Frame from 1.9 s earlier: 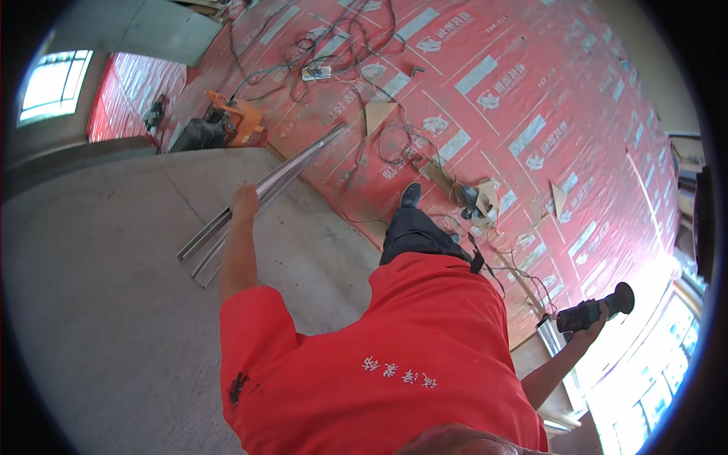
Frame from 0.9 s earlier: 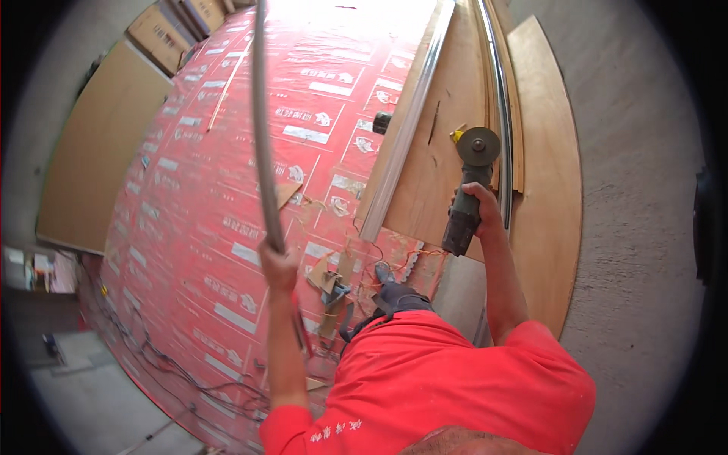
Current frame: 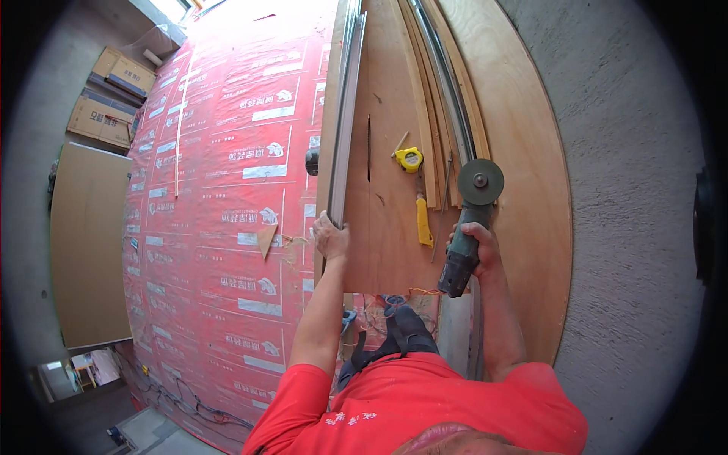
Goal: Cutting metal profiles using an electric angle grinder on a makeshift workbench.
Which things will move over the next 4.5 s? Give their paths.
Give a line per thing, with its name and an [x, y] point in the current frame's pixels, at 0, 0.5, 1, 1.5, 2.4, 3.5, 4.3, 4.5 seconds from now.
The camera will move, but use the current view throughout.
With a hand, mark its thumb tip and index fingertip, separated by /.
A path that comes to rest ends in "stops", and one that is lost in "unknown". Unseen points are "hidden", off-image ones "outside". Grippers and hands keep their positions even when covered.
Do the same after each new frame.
angle grinder: [471, 227] [466, 223] [443, 208] [404, 237] [404, 252] [435, 244] [373, 115] [379, 115]
metal channel profile: [340, 176] [334, 204] [325, 313] [328, 323] [325, 324] [336, 303] [341, 275] [342, 275]
metal channel profile: [353, 23] [353, 23] [353, 23] [353, 23] [353, 23] [269, 217] [317, 236] [320, 227]
left hand: [345, 224]/[322, 214] [333, 272]/[316, 262] [328, 352]/[311, 344] [331, 332]/[321, 328] [335, 332]/[310, 331] [339, 380]/[316, 368] [343, 326]/[323, 315] [345, 328]/[323, 317]
right hand: [467, 227]/[458, 226] [462, 223]/[455, 219] [442, 204]/[430, 196] [385, 234]/[382, 226] [387, 244]/[385, 241] [426, 241]/[424, 236] [376, 126]/[375, 117] [383, 125]/[380, 117]

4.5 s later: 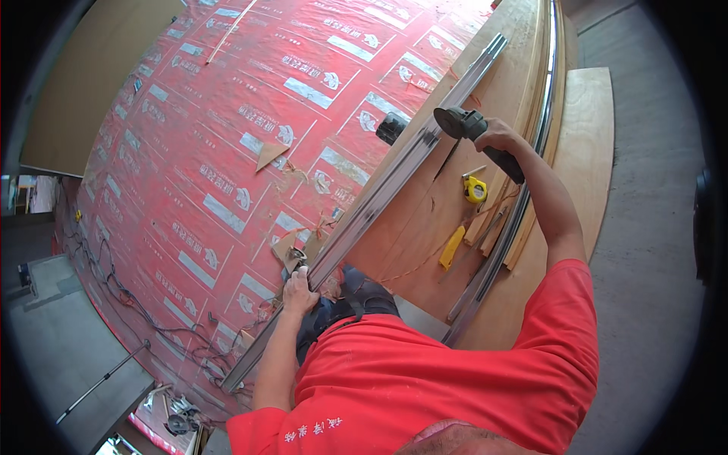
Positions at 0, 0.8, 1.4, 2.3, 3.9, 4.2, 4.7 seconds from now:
angle grinder: [480, 136] [473, 142] [497, 144] [418, 129] [489, 312] [531, 274] [533, 256]
metal channel profile: [345, 239] [346, 237] [355, 226] outside hidden hidden hidden
metal channel profile: [381, 196] [379, 198] [385, 188] [253, 369] [278, 325] [364, 218] [416, 168]
left hand: [319, 289]/[304, 268] [321, 290]/[303, 271] [324, 290]/[306, 267] outside [274, 328]/[253, 319] [315, 276]/[305, 261] [345, 238]/[337, 221]
right hand: [479, 148]/[478, 138] [474, 155]/[471, 143] [493, 154]/[494, 145] [415, 118]/[389, 112] [506, 315]/[487, 284] [536, 269]/[524, 251] [538, 252]/[528, 238]

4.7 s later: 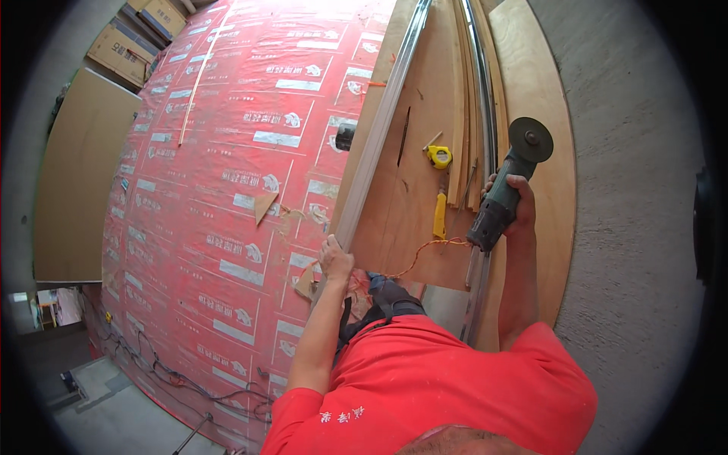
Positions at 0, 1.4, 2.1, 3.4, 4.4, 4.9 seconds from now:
angle grinder: [508, 185] [502, 176] [498, 177] [440, 242] [376, 219] [394, 233]
metal channel profile: [370, 159] [348, 232] [349, 223] [312, 324] [318, 309] [312, 311]
left hand: [344, 249]/[331, 236] [350, 301]/[332, 291] [345, 285]/[327, 276] [334, 306]/[323, 290] [337, 294]/[333, 287] [318, 311]/[313, 303]
right hand: [510, 179]/[497, 173] [502, 168]/[489, 159] [498, 171]/[485, 165] [437, 253]/[435, 238] [375, 225]/[370, 217] [393, 246]/[394, 231]

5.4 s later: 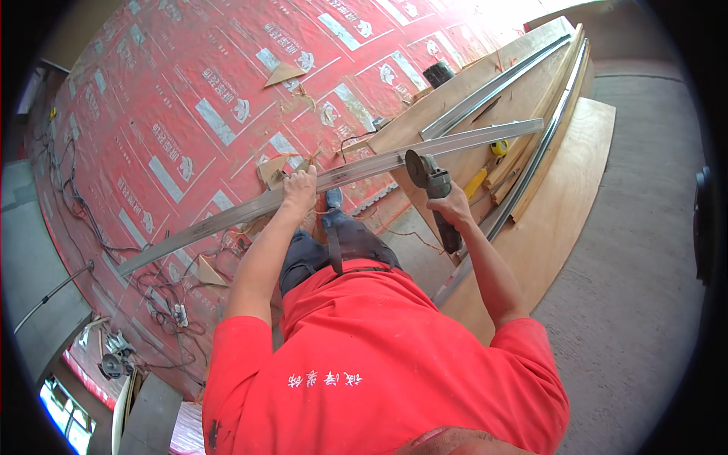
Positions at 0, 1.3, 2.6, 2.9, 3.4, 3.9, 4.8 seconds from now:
angle grinder: [436, 191] hidden [433, 175] [433, 169] [435, 174] [436, 184] [431, 169]

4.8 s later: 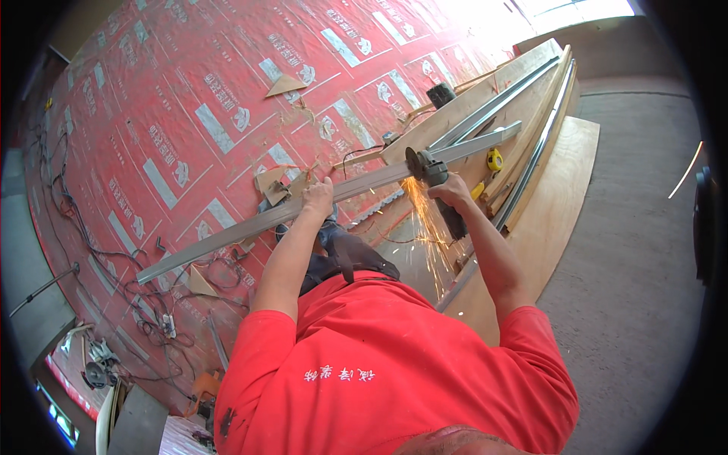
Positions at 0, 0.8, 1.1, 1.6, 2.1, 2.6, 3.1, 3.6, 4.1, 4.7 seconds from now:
angle grinder: [436, 183] [505, 235] [509, 252] [509, 264] [463, 317] [446, 359] [445, 360] [471, 309] [509, 255] [521, 239]
metal channel profile: [328, 197] [389, 169] [394, 164] [339, 142] [143, 212] [274, 234] [350, 124] [279, 153] [433, 109] [440, 116]
short metal profile offcut: hidden hidden hidden [469, 127] [291, 150] [347, 238] [425, 267] hidden hidden hidden
left hand: [326, 201]/[324, 187] [408, 176]/[403, 154] [408, 175]/[409, 152] [362, 158]/[354, 152] [156, 234]/[162, 223] [287, 246]/[281, 240] [340, 171]/[343, 140] [240, 213]/[235, 197] [439, 122]/[424, 99] [404, 138]/[401, 120]
right hand: [432, 194]/[437, 187] [508, 231]/[497, 226] [514, 251]/[503, 242] [515, 263]/[505, 252] [473, 314]/[465, 300] [450, 360]/[446, 343] [449, 359]/[442, 343] [473, 310]/[465, 294] [511, 255]/[502, 243] [525, 239]/[514, 228]

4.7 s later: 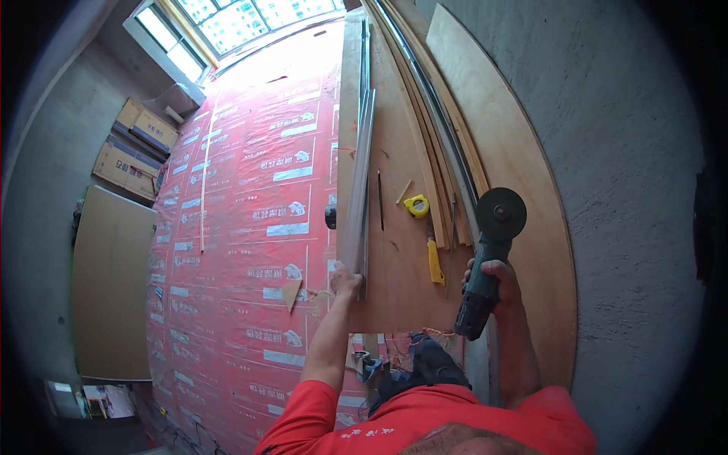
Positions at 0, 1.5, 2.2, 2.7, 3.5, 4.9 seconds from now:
angle grinder: [489, 264] [406, 251] [385, 274] [405, 264] [420, 246] [352, 280]
metal channel profile: [356, 227] [349, 334] [348, 328] [348, 321] [361, 322] [357, 360]
metal channel profile: [365, 74] [365, 74] [365, 74] [365, 74] [345, 143] [347, 195]
left hand: [355, 277]/[340, 270] [346, 418]/[343, 420] [339, 416]/[340, 414] [335, 415]/[333, 413] [355, 406]/[342, 399] [363, 359]/[349, 355]
right hand: [487, 266]/[475, 259] [397, 243]/[387, 240] [373, 271]/[363, 264] [393, 258]/[386, 255] [413, 241]/[407, 241] [355, 292]/[352, 281]

